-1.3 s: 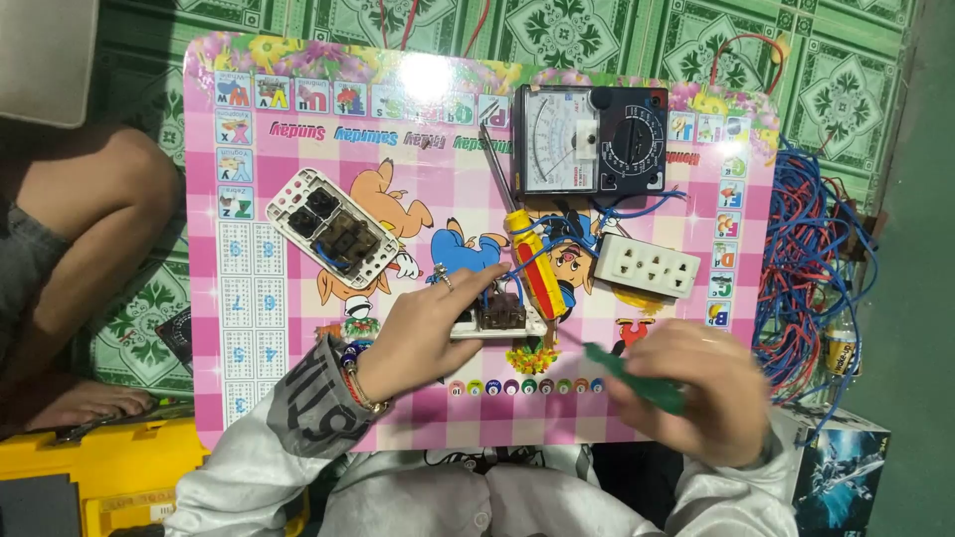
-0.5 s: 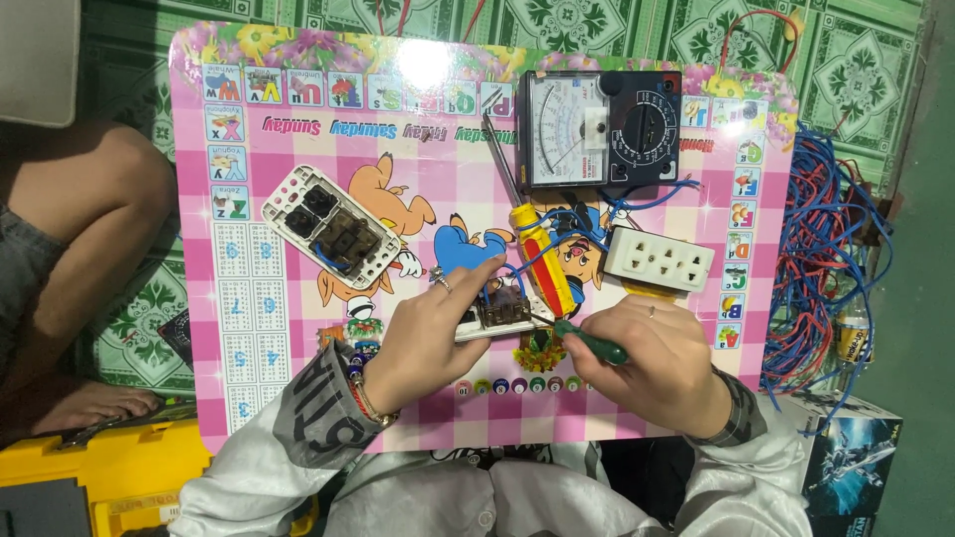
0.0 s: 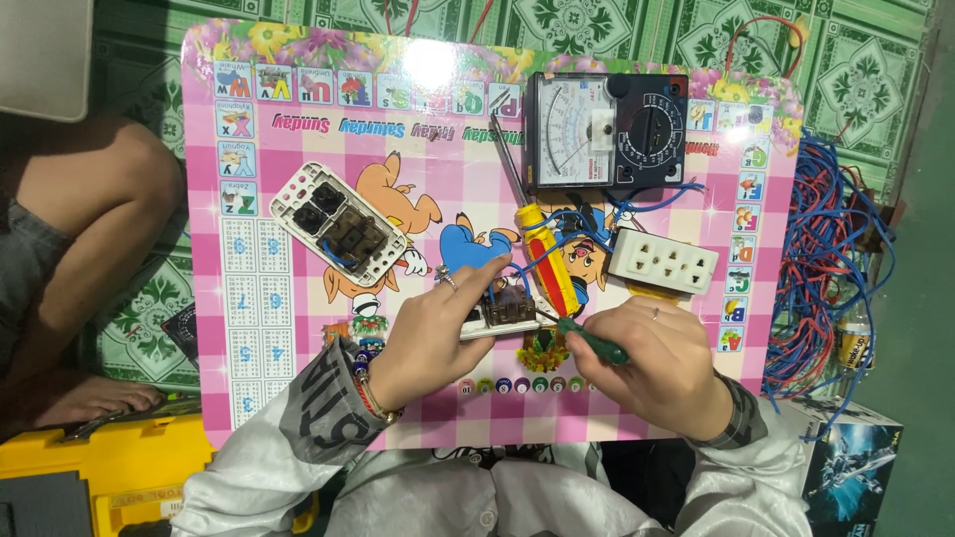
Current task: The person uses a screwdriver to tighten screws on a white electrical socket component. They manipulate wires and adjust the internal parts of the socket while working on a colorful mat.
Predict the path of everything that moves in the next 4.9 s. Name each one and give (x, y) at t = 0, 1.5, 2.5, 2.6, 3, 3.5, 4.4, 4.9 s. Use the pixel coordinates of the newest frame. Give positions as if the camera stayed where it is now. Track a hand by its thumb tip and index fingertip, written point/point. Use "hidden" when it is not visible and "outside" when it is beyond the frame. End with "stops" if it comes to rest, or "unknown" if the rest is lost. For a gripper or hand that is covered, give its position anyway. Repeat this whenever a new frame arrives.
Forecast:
right hand: (571, 337)/(584, 335) (581, 351)/(586, 337) (575, 378)/(593, 345) (566, 366)/(620, 351) (586, 376)/(587, 338) (573, 357)/(586, 343) (608, 380)/(590, 340) (573, 363)/(567, 353)

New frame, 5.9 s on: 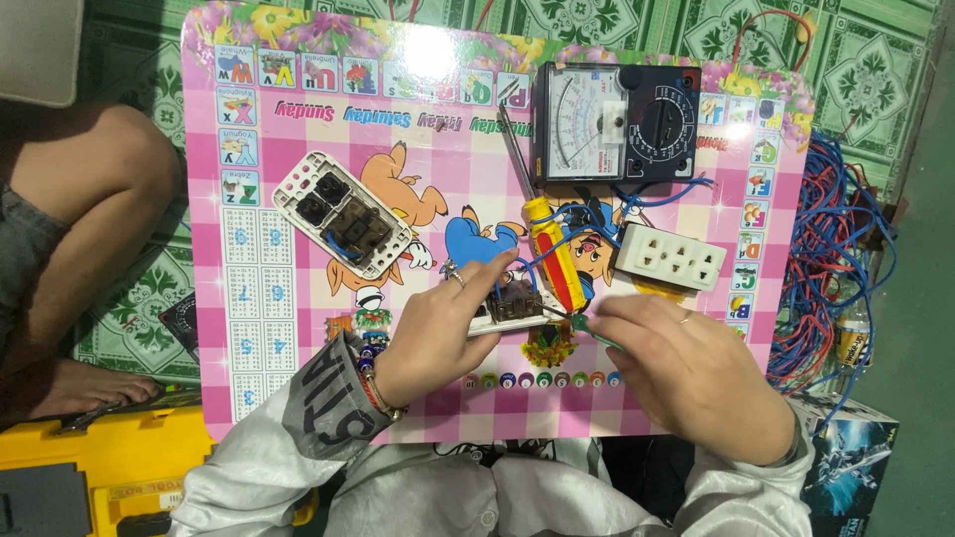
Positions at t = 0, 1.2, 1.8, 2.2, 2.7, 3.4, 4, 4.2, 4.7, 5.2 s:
green-handled screwdriver: (591, 330) (651, 362) (609, 330) (593, 338) (589, 335) (593, 330) (596, 337) (593, 324) (583, 342) (575, 343)
right hand: (616, 351)/(596, 321) (649, 384)/(657, 354) (615, 341)/(611, 328) (592, 355)/(599, 346) (561, 338)/(574, 330) (581, 330)/(586, 307) (592, 371)/(613, 335) (587, 331)/(586, 307) (583, 360)/(577, 334) (562, 352)/(556, 335)

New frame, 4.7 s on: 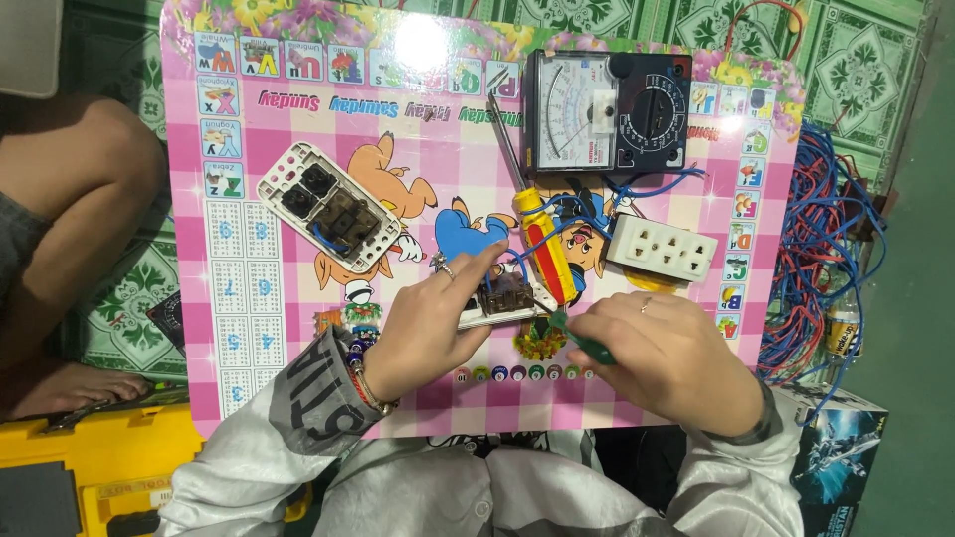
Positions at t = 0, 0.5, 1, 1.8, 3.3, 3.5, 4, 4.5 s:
green-handled screwdriver: (573, 333) (565, 333) (581, 324) (576, 338) (579, 348) (579, 349) (675, 379) (724, 237)
right hand: (573, 351)/(568, 325) (553, 343)/(546, 326) (571, 335)/(577, 317) (581, 356)/(589, 339) (608, 371)/(557, 340) (577, 355)/(555, 342) (691, 410)/(639, 372) (683, 218)/(687, 219)

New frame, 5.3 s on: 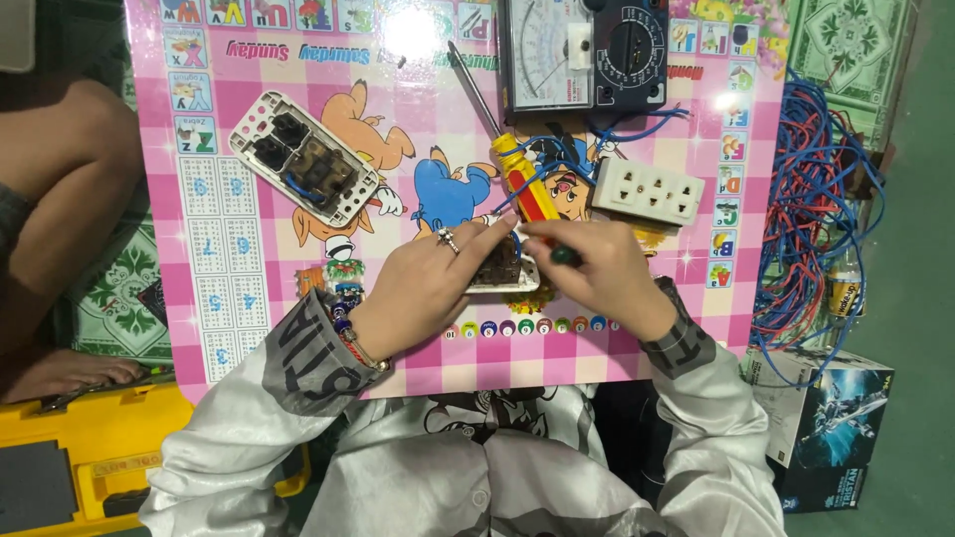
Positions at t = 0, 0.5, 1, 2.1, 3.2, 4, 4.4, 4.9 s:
green-handled screwdriver: (561, 254) (553, 253) (554, 258) (602, 333) (554, 271) (535, 300) (529, 308) (591, 272)
open white socket with brown terminals: (486, 268) (485, 270) (487, 272) (494, 283) (457, 247) stops
short blue wire: hidden hidden (491, 241) (524, 332) (497, 260) (485, 290) (484, 297) (482, 287)
left hand: (469, 270)/(510, 216) (485, 279)/(510, 219) (486, 286)/(517, 234) (521, 332)/(533, 353) (491, 271)/(502, 264) (455, 286)/(452, 278) (454, 285)/(447, 284) (460, 283)/(459, 283)
right hand: (531, 240)/(524, 233) (515, 247)/(509, 248) (517, 255)/(517, 257) (547, 325)/(534, 320) (516, 257)/(508, 253) (504, 285)/(498, 283) (501, 283)/(499, 279) (549, 262)/(533, 248)

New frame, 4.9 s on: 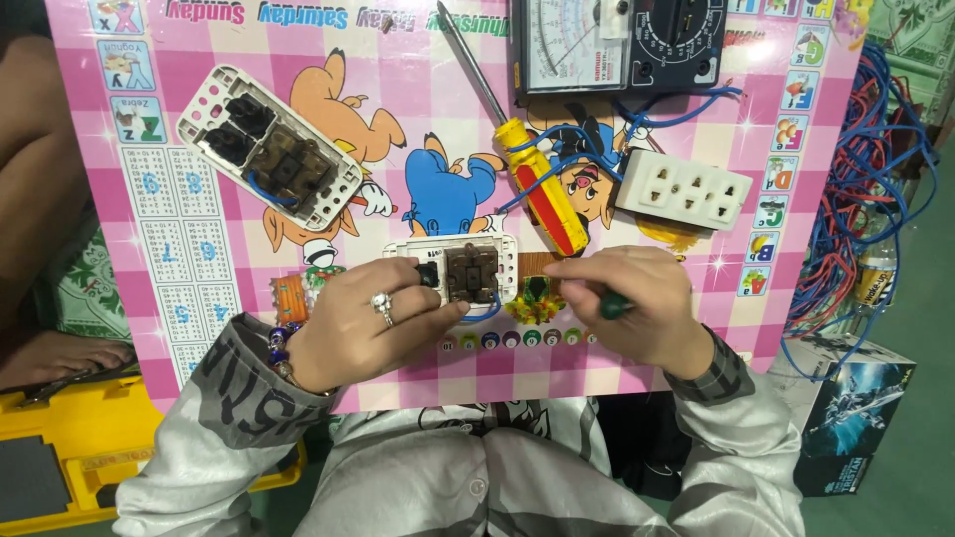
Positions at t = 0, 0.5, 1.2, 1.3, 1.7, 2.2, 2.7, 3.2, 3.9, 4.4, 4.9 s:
green-handled screwdriver: (609, 301) (565, 312) (587, 257) (588, 259) (558, 298) (637, 279) (623, 343) (595, 362) (558, 351) (561, 324) (554, 334)
open white socket with brown terminals: (454, 273) (454, 278) (480, 307) (482, 307) (482, 309) (482, 307) (482, 306) (482, 307) (478, 311) (485, 307) (487, 307)
short blue wire: (480, 315) (482, 298) (518, 220) (516, 219) (501, 273) (489, 279) hidden hidden (459, 279) hidden hidden
left hand: (454, 311)/(454, 310) (466, 331)/(466, 261) (497, 330)/(500, 286) (501, 329)/(498, 280) (519, 338)/(498, 286) (513, 320)/(499, 284) (508, 317)/(500, 286) (510, 317)/(500, 286) (508, 326)/(501, 289) stops
right hand: (559, 287)/(541, 267) (517, 299)/(507, 295) (548, 245)/(547, 240) (546, 246)/(543, 240) (518, 280)/(511, 271) (620, 281)/(585, 255) (640, 375)/(616, 351) (578, 375)/(584, 367) (530, 354)/(537, 336) (605, 359)/(596, 371) (522, 368)/(589, 368)

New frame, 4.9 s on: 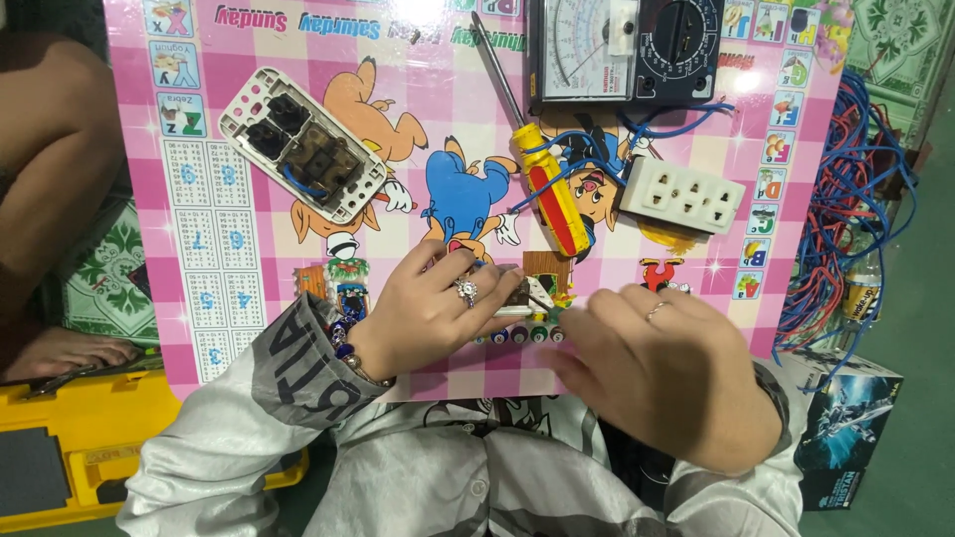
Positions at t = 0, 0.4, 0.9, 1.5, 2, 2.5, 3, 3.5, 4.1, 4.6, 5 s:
green-handled screwdriver: (564, 321) (559, 324) (569, 342) (574, 337) (573, 340) (568, 333) (571, 334) (727, 334) (611, 315) (618, 285) (620, 283)
open white socket with brown terminals: (501, 295) (500, 296) (500, 296) (499, 297) (498, 297) (497, 297) (496, 298) (475, 266) (475, 258) (482, 256) (483, 254)
left hand: (526, 314)/(516, 271) (526, 316)/(517, 270) (528, 316)/(517, 270) (525, 317)/(518, 270) (529, 317)/(517, 270) (527, 318)/(517, 270) (528, 317)/(516, 269) (489, 287)/(509, 281) (477, 307)/(491, 298) (493, 290)/(501, 294) (458, 247)/(483, 237)
right hand: (534, 352)/(597, 352) (526, 355)/(603, 362) (571, 353)/(589, 349) (540, 368)/(610, 351) (572, 351)/(585, 345) (582, 347)/(580, 333) (556, 346)/(594, 348) (738, 341)/(747, 325) (605, 326)/(611, 309) (620, 291)/(626, 277) (630, 279)/(627, 271)

